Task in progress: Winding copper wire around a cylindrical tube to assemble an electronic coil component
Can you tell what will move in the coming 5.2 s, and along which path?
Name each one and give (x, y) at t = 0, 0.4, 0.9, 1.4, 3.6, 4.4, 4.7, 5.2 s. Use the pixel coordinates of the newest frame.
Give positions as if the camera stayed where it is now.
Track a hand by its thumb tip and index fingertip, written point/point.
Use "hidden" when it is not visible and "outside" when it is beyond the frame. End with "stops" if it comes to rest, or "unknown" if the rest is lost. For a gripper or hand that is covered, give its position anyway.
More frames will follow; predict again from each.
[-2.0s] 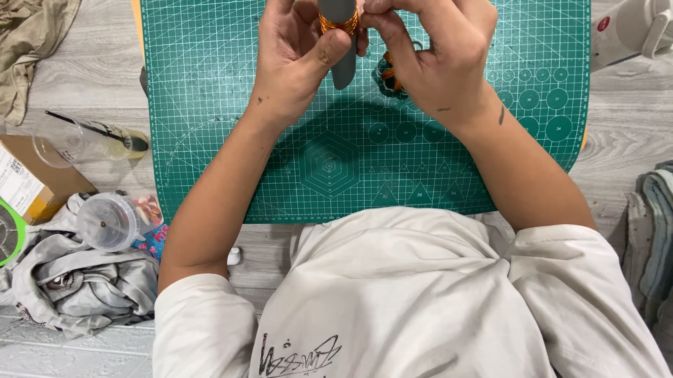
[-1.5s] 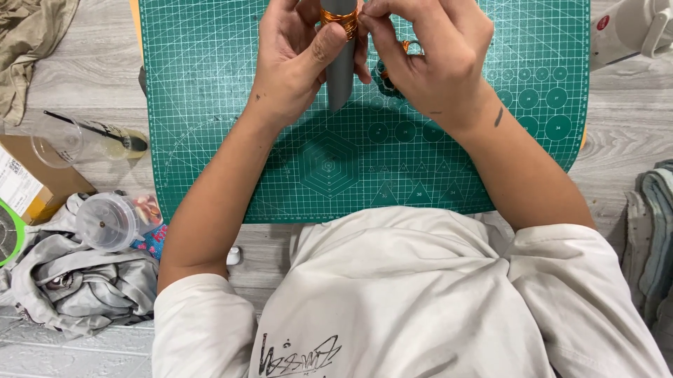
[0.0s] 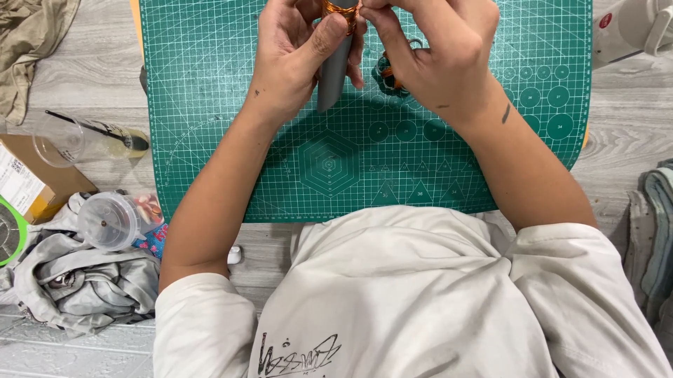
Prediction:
left hand: (337, 25)/outside (342, 22)/outside (341, 17)/outside (327, 9)/outside (337, 12)/outside (345, 20)/outside (349, 16)/outside (352, 19)/outside

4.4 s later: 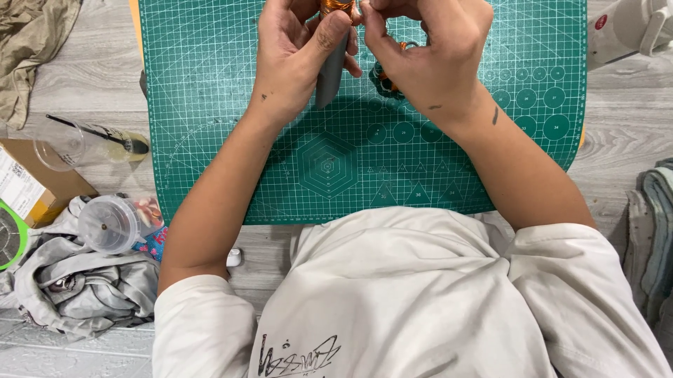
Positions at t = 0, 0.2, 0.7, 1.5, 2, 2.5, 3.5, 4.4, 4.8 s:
gray tapered tube: (332, 53) (333, 55) (332, 55) (329, 54) (329, 51) (328, 49) (329, 51) (319, 49) (320, 43)
coiled copper wire: (338, 6) (338, 6) (338, 7) (335, 7) (334, 10) (334, 11) (343, 16) outside outside
left hand: (341, 23)/outside (345, 20)/outside (348, 23)/outside (344, 20)/outside (352, 24)/outside (356, 25)/outside (359, 29)/(345, 6) outside outside
right hand: outside (368, 3)/(366, 12) (358, 4)/(368, 11) outside/(362, 7) unknown

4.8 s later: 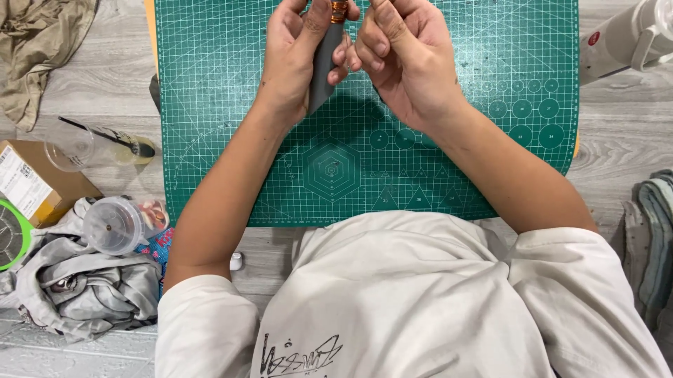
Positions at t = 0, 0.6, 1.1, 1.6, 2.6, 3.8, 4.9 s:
gray tapered tube: (328, 53) (329, 48) (329, 49) (328, 52) (321, 50) (362, 42) (343, 19)
coiled copper wire: (338, 11) (337, 10) (329, 8) (332, 16) (321, 5) hidden (386, 26)
left hand: (326, 3)/(344, 4) outside/(353, 9) (336, 18)/(353, 9) (343, 23)/(352, 14) (332, 7)/(347, 6) (376, 54)/(374, 31) (355, 29)/outside
right hand: (378, 10)/(369, 24) (375, 15)/(373, 29) (373, 18)/(367, 14) (360, 35)/(358, 29) (340, 61)/(334, 57) (366, 22)/(355, 29) outside

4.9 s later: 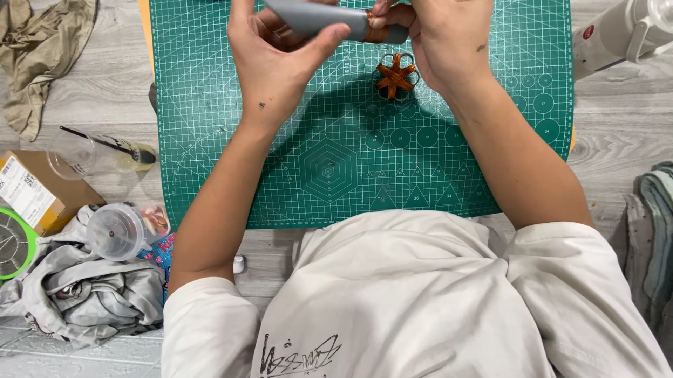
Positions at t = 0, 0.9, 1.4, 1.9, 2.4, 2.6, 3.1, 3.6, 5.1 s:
gray tapered tube: (331, 21) (343, 25) (325, 24) (326, 17) (325, 21) (326, 24) (323, 25) (305, 34) (322, 29)
coiled copper wire: (374, 27) (350, 42) (333, 34) (337, 26) (338, 34) (337, 38) (335, 35) (336, 46) (336, 47)
left hand: (343, 31)/outside (335, 26)/outside (323, 22)/(335, 4) (327, 29)/(336, 2) (328, 47)/(340, 6) (328, 47)/(337, 8) (328, 49)/(324, 3) (348, 62)/(327, 29) (350, 63)/(331, 22)
right hand: outside outside outside/(375, 3) outside (367, 13)/(364, 14) (365, 11)/(363, 10) (365, 12)/(364, 17) (349, 28)/(358, 37) (352, 30)/(358, 36)

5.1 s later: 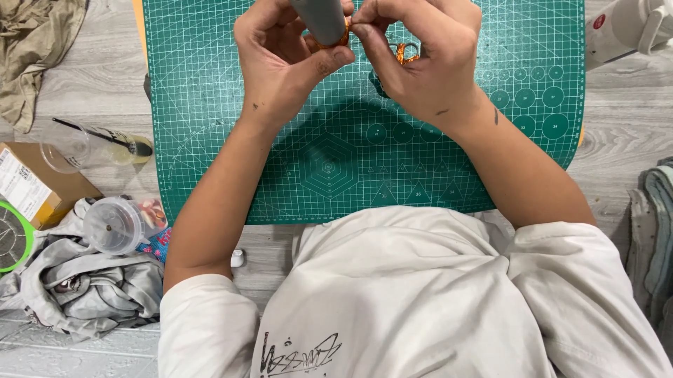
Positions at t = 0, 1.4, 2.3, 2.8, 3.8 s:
gray tapered tube: (324, 17) (339, 22) (338, 26) (340, 27) (332, 17)
coiled copper wire: (339, 37) (345, 28) (344, 37) (347, 35) (337, 17)
left hand: (354, 54)/(334, 9) (330, 31)/outside (340, 41)/(342, 5) (347, 46)/(345, 8) (342, 26)/outside
right hand: (356, 18)/(363, 25) (365, 6)/(364, 16) (370, 9)/(365, 18) (370, 9)/(362, 20) outside/(434, 25)

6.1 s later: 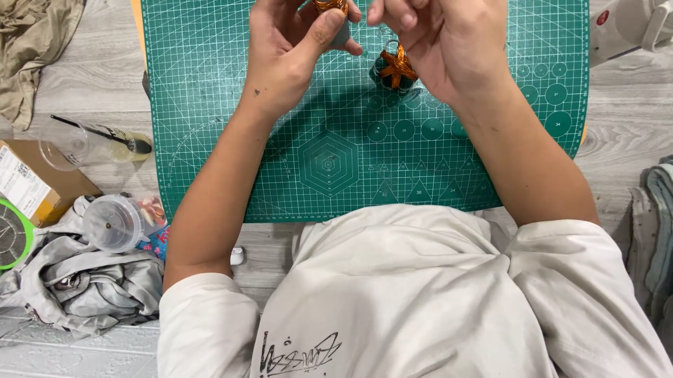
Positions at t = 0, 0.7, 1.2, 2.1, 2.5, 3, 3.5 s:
gray tapered tube: (333, 19) (333, 20) (323, 17) (325, 17) (328, 17) (329, 15) (306, 18)
coiled copper wire: (330, 5) (329, 6) (322, 16) (326, 4) (330, 7) (330, 10) (306, 5)
left hand: (338, 16)/outside (338, 12)/outside (339, 26)/(340, 4) (319, 15)/outside (324, 15)/outside (330, 17)/outside (304, 8)/(313, 3)
right hand: outside/(421, 13) outside/(412, 13) outside/(392, 28) (385, 6)/(371, 10) (379, 2)/(375, 7) unknown

